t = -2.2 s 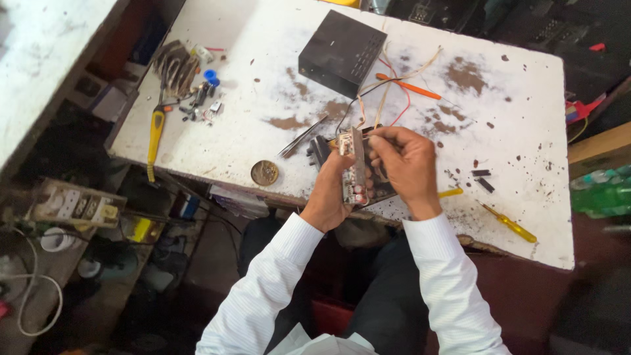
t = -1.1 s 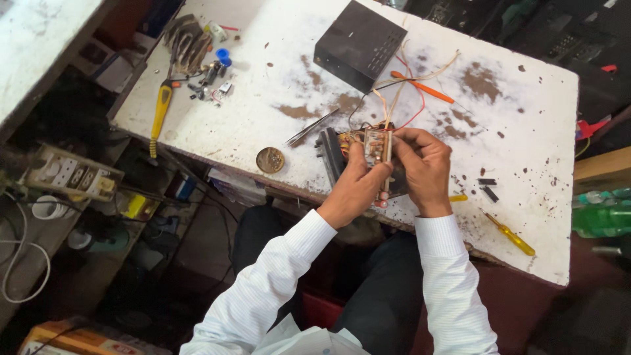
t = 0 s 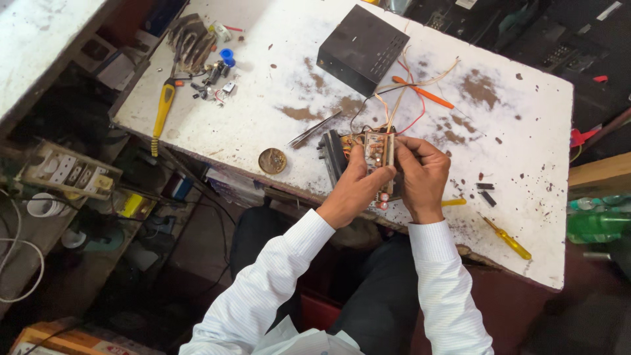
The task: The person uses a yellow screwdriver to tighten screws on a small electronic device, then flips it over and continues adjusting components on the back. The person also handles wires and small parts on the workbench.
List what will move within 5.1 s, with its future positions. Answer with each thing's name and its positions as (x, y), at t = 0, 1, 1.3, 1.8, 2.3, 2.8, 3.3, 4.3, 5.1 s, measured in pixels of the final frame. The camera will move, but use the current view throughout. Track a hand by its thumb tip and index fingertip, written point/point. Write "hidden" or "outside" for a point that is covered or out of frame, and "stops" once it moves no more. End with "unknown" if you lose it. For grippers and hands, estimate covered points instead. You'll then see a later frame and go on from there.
left hand: (392, 168)/(380, 154) (381, 164)/(379, 151) (377, 162)/(380, 150) stops
right hand: (400, 145)/(396, 140) (393, 140)/(391, 136) (393, 138)/(390, 136) (392, 135)/(396, 135) (392, 128)/(398, 142) (393, 122)/(390, 144) (403, 121)/(388, 144) (391, 137)/(390, 136) (391, 139)/(393, 138)

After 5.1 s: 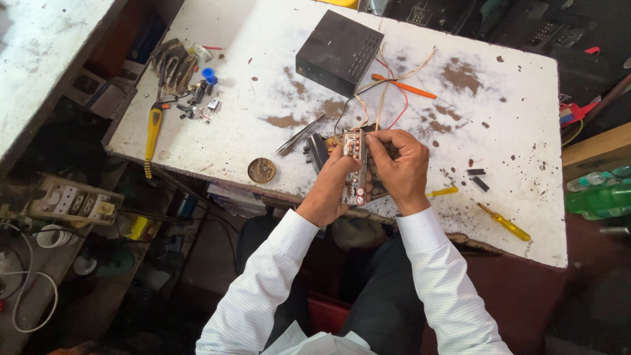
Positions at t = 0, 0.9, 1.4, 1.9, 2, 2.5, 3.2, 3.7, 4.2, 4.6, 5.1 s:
yellow screwdriver: (506, 222) (506, 222) (506, 222) (506, 222) (506, 222) (503, 218) (424, 144) (420, 136) (415, 130) (419, 133) (409, 131)
left hand: (357, 163)/(364, 147) (360, 164)/(364, 149) (356, 164)/(361, 152) (355, 165)/(361, 154) (356, 164)/(364, 153) (348, 150)/(357, 160) (352, 150)/(357, 156) stops
right hand: (370, 138)/(372, 136) (372, 131)/(375, 140) (377, 133)/(376, 139) (370, 135)/(377, 143) (384, 141)/(387, 148) (505, 224)/(513, 219) (422, 141)/(438, 134) (418, 133)/(433, 129) (413, 121)/(440, 115) (437, 129)/(452, 107) (438, 123)/(445, 123)

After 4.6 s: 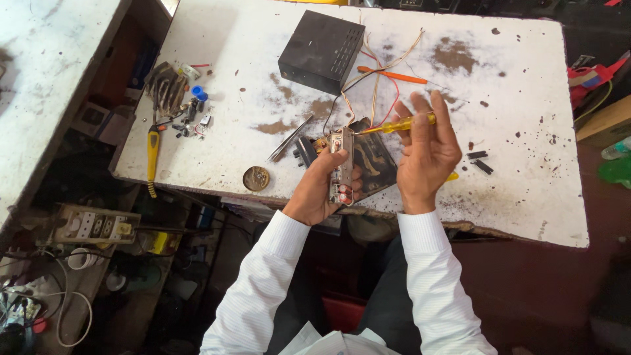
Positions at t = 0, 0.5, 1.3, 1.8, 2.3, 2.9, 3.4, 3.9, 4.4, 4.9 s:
yellow screwdriver: (399, 125) (394, 123) (392, 122) (387, 131) (397, 125) (393, 122) (393, 127) (412, 117) (448, 156) (386, 154)
left hand: (342, 153)/(346, 150) (339, 149)/(345, 153) (337, 151)/(343, 152) (342, 157)/(352, 161) (348, 151)/(355, 149) (340, 155)/(352, 161) (340, 152)/(348, 159) (343, 153)/(350, 155) stops
right hand: (421, 118)/(436, 93) (427, 110)/(434, 110) (420, 112)/(431, 120) (416, 114)/(429, 127) (420, 107)/(418, 106) (416, 104)/(432, 118) (417, 107)/(435, 121) (414, 118)/(445, 103) (439, 156)/(448, 155) (366, 157)/(362, 155)

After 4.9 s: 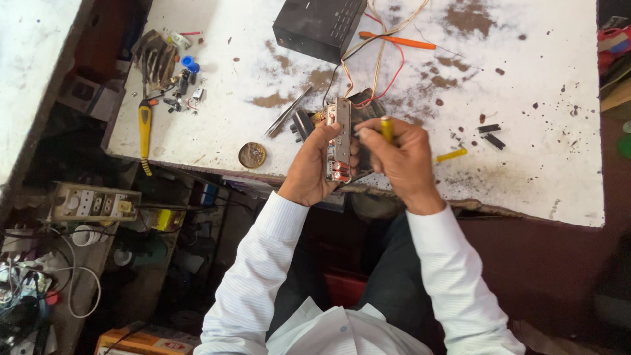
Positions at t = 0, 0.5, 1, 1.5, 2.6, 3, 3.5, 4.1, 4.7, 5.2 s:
small circuit board with metal heat sink: (339, 140) (340, 143) (360, 145) (361, 145) (352, 146) (347, 141) (350, 142) (351, 145) stops
yellow screwdriver: (387, 131) (371, 141) (395, 136) (395, 135) (384, 134) (407, 112) (418, 130) stops
left hand: (333, 126)/(349, 131) (340, 133)/(347, 123) (370, 157)/(361, 130) (370, 158)/(362, 137) (360, 158)/(362, 125) (348, 151)/(358, 121) (347, 149)/(358, 121) (348, 146)/(359, 129) (355, 147)/(367, 131) (354, 146)/(364, 128)
right hand: (367, 135)/(362, 133) (356, 133)/(357, 131) (376, 140)/(374, 142) (375, 141)/(375, 144) (365, 132)/(377, 141) (397, 120)/(398, 110) (425, 126)/(439, 118) (425, 124)/(452, 101) (451, 123)/(461, 110) (444, 122)/(460, 128)

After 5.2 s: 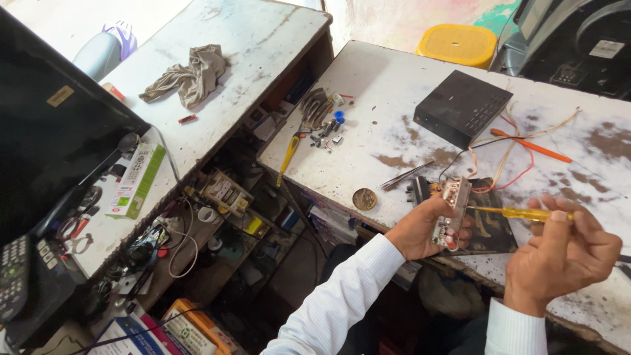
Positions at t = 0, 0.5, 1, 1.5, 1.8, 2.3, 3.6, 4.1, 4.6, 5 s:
yellow screwdriver: (523, 214) (520, 216) (517, 215) (516, 207) (515, 206) (523, 202) (523, 206) outside (580, 255) (509, 237)
right hand: (556, 217)/(574, 228) (554, 210)/(572, 224) (555, 206)/(572, 229) (554, 206)/(570, 227) (554, 204)/(568, 219) (558, 204)/(569, 214) (535, 196)/(562, 203) (612, 257)/(620, 254) (579, 257)/(586, 250) (489, 227)/(484, 226)

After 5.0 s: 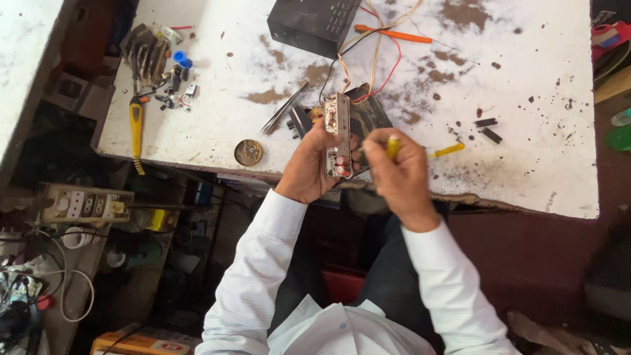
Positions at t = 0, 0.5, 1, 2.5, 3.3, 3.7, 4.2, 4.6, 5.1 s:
yellow screwdriver: (392, 148) (378, 161) (372, 161) (378, 158) (378, 160) (375, 160) (372, 160) (374, 155) (373, 153)
right hand: (372, 145)/(368, 146) (356, 147)/(356, 146) (352, 147)/(352, 147) (353, 146)/(356, 145) (355, 152)/(354, 150) (354, 149)/(355, 148) (352, 147)/(354, 148) (356, 147)/(361, 152) (354, 143)/(359, 153)

